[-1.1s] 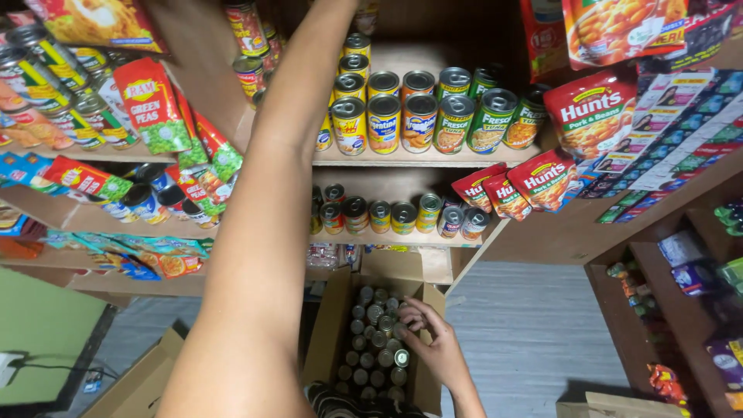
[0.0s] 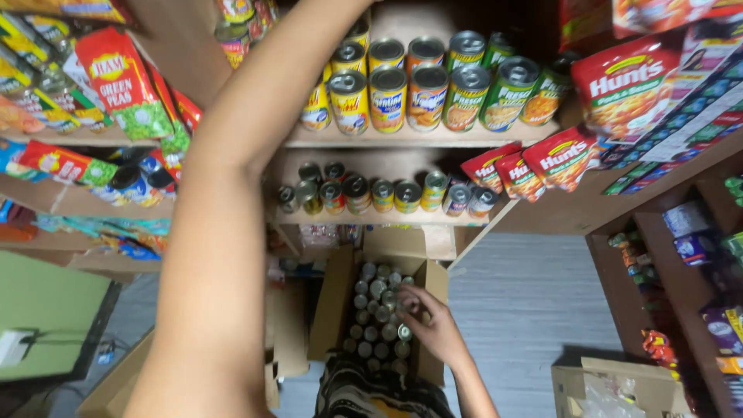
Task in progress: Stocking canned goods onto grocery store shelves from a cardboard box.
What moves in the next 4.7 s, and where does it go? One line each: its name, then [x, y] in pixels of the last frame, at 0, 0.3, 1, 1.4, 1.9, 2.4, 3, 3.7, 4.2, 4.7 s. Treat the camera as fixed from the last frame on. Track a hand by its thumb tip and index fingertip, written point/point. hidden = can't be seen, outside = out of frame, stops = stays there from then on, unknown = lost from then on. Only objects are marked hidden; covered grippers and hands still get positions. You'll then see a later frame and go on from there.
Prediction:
orange Argentina can: hidden hidden hidden hidden [378, 314] [380, 291] [386, 287] [397, 258] [406, 113] [412, 17]
right hand: [400, 316]/[400, 287] [396, 315]/[392, 291] [394, 336]/[400, 316] [387, 326]/[390, 307] [384, 313]/[390, 296] [397, 294]/[396, 278] [397, 295]/[396, 274] [409, 288]/[425, 251] [410, 292]/[422, 260] [421, 297]/[435, 265]

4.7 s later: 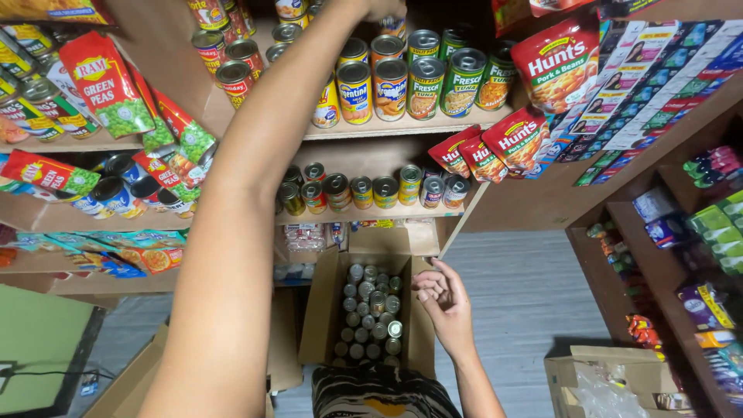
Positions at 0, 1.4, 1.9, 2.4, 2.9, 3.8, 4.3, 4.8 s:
yellow Argentina can: hidden hidden hidden hidden hidden [379, 308] [379, 295] [380, 292]
left hand: [401, 19]/[392, 19] [408, 18]/[397, 3] [373, 179]/[371, 134] [361, 340]/[346, 308] [365, 345]/[365, 328] [379, 322]/[367, 294] [363, 301]/[377, 299] [365, 301]/[367, 285]
right hand: [420, 293]/[431, 260] [406, 290]/[409, 268] [384, 296]/[381, 279] [406, 331]/[405, 319] [400, 345]/[404, 314] [399, 293]/[394, 308] [391, 296]/[389, 275] [382, 299]/[381, 284]

